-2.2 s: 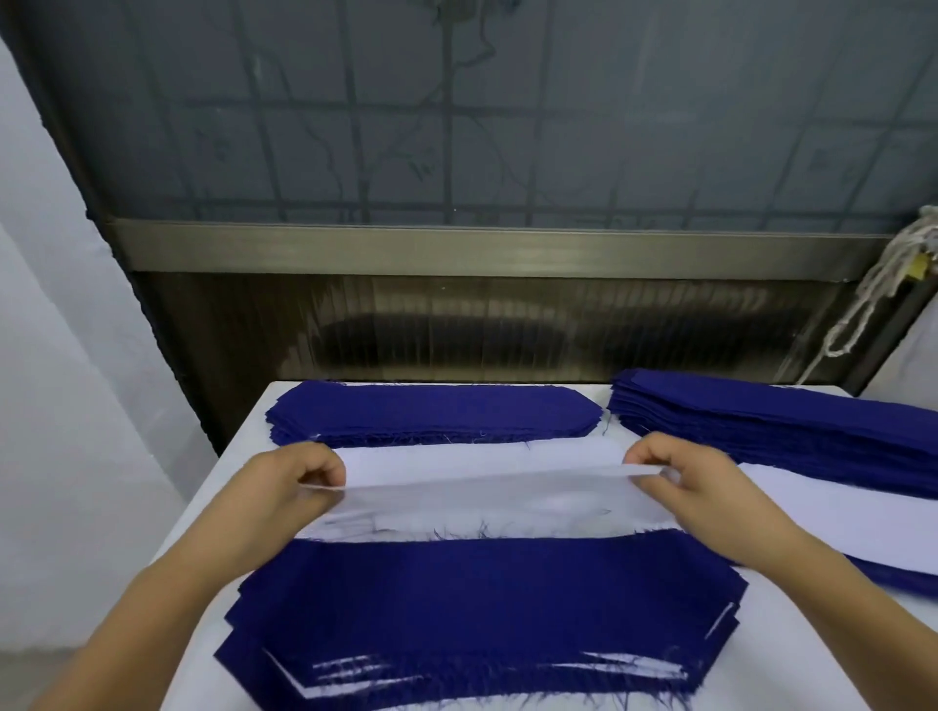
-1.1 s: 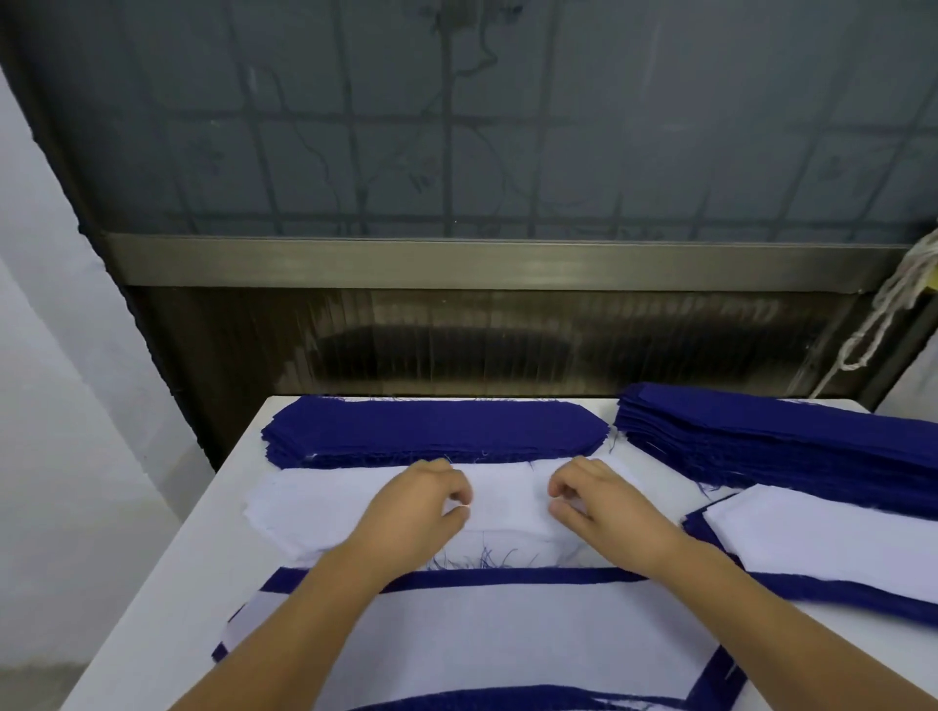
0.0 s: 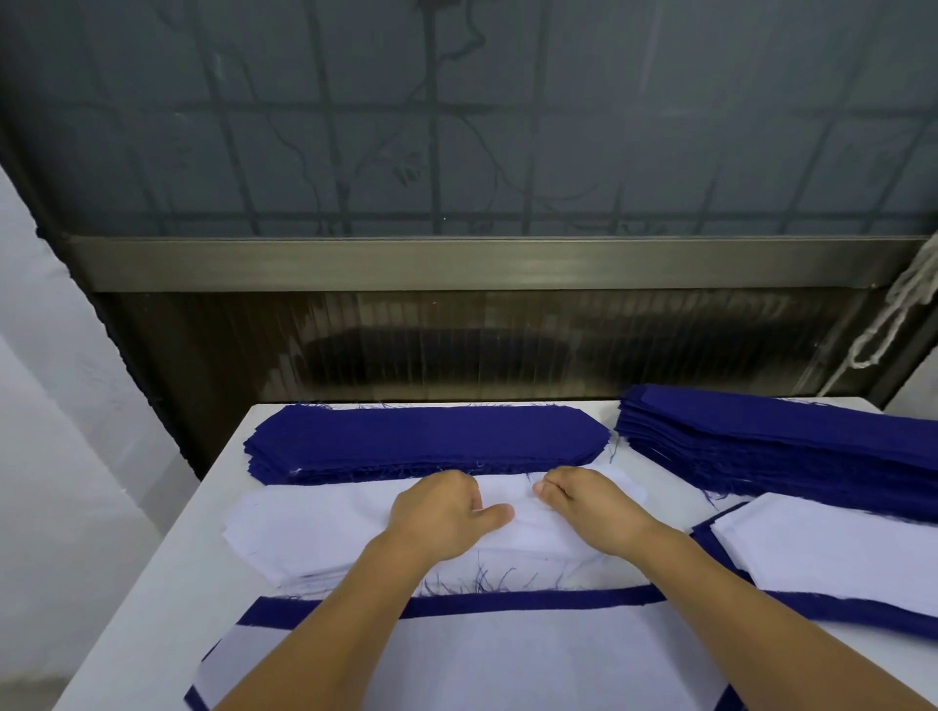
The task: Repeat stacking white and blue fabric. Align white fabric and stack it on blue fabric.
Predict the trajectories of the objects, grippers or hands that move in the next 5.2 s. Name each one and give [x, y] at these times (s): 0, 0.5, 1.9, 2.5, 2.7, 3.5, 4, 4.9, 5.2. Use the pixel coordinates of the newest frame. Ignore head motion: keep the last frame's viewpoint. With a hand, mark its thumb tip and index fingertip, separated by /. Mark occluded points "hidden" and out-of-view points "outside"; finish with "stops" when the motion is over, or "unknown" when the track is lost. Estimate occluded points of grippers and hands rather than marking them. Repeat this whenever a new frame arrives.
white fabric piece: [454, 516] [456, 514] [466, 590] [490, 649] [490, 658] [501, 647] stops
left hand: [509, 504]/[470, 519] [491, 497]/[473, 506] [299, 581]/[312, 576] outside outside [406, 488]/[412, 483] [474, 448]/[467, 442] [464, 438]/[468, 437] [475, 429]/[468, 436]
right hand: [537, 480]/[538, 494] [537, 487]/[544, 503] [630, 568]/[633, 577] [690, 675]/[672, 683] [673, 693]/[666, 688] [576, 482]/[576, 489] [529, 441]/[532, 442] [528, 423]/[534, 440] [529, 441]/[530, 435]

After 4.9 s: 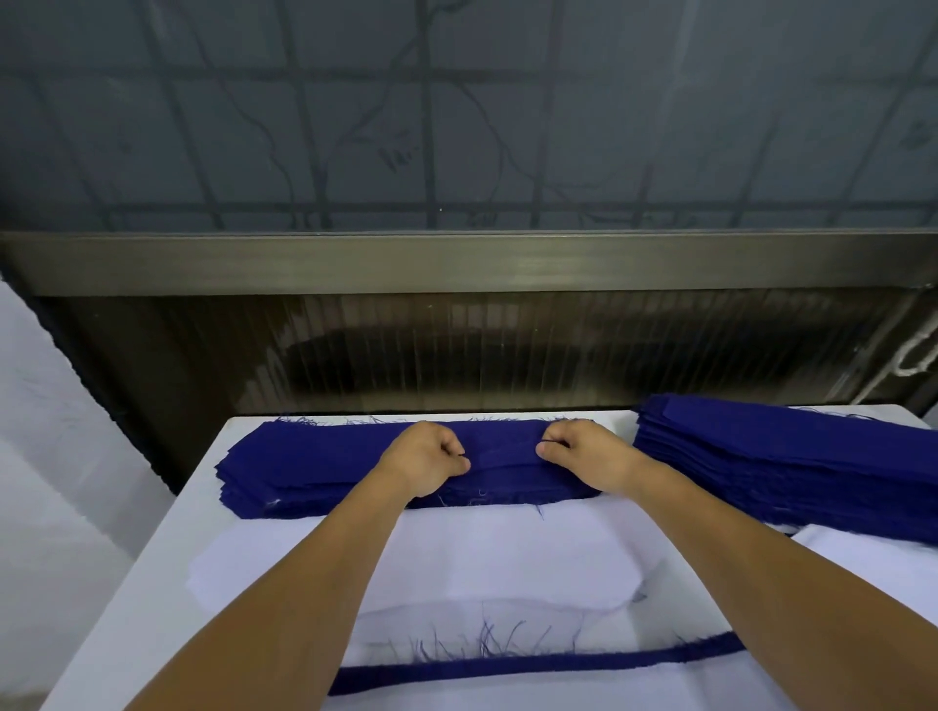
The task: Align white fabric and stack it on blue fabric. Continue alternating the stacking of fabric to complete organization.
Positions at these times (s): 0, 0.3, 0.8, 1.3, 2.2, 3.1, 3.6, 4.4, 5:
blue fabric piece: [440, 457] [441, 456] [449, 454] [430, 444] outside outside [506, 676] stops
blue fabric piece: hidden hidden hidden hidden [428, 463] [428, 463] [428, 463] [442, 458] [443, 448]
left hand: [464, 459]/[468, 458] [477, 449]/[468, 456] [452, 461]/[456, 457] [310, 446]/[315, 449] outside outside [451, 465]/[460, 452] [464, 452]/[463, 448] [343, 460]/[351, 458]
right hand: [535, 442]/[543, 462] [537, 462]/[538, 454] [549, 454]/[539, 457] [552, 446]/[546, 451] outside outside [529, 458]/[529, 454] [522, 436]/[531, 452] [533, 451]/[526, 446]

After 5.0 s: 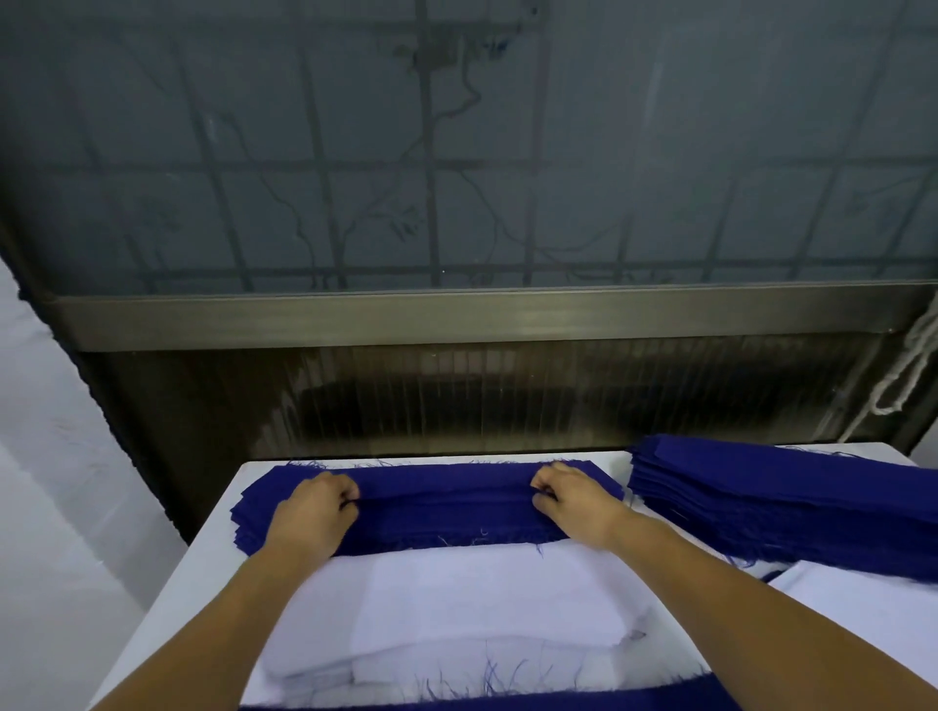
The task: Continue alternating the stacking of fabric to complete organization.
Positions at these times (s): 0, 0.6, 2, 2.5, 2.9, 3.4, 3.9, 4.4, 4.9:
blue fabric piece: [447, 490] [491, 673] outside stops
white fabric piece: [447, 595] [447, 595] [447, 595] [457, 589] [463, 587] [477, 580] [476, 627] outside outside
left hand: [352, 502]/[359, 499] [318, 647]/[329, 648] [439, 608]/[450, 591] [502, 610]/[484, 583] [478, 560]/[479, 560] [395, 587]/[399, 593] [312, 637]/[319, 654] outside outside
right hand: [533, 491]/[526, 486] [661, 660]/[652, 658] [568, 591]/[569, 580] [549, 560]/[556, 573] [532, 568]/[558, 576] [583, 579]/[582, 585] [637, 620]/[639, 641] outside [681, 703]/outside

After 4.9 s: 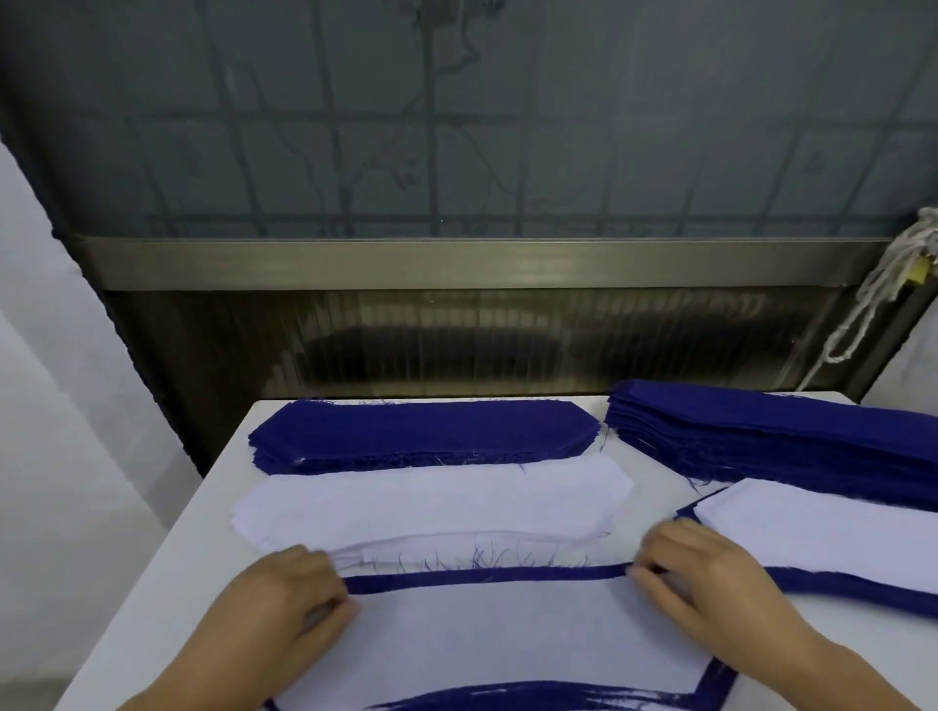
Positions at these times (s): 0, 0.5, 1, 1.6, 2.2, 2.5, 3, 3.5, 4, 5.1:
white fabric piece: [434, 501] [434, 501] [463, 498] [449, 495] [485, 607] [487, 630] [498, 628] stops
blue fabric piece: [425, 431] [425, 431] [425, 431] [425, 431] [425, 431] [425, 431] [425, 431] [437, 431] [451, 434] [474, 567]
left hand: [360, 606]/[343, 627] [480, 507]/[476, 503] [472, 485]/[466, 493] [337, 492]/[342, 496] [317, 643]/[325, 641] [315, 707]/[325, 696] [413, 488]/[421, 477] [473, 443]/[467, 433] [465, 426]/[462, 426] [299, 553]/[307, 558]
right hand: [632, 568]/[645, 584] [542, 495]/[546, 500] [520, 501]/[538, 493] [560, 491]/[561, 502] [658, 620]/[645, 622] [656, 681]/[651, 671] [558, 463]/[552, 460] [524, 427]/[530, 433] [508, 430]/[529, 432] [653, 568]/[645, 577]

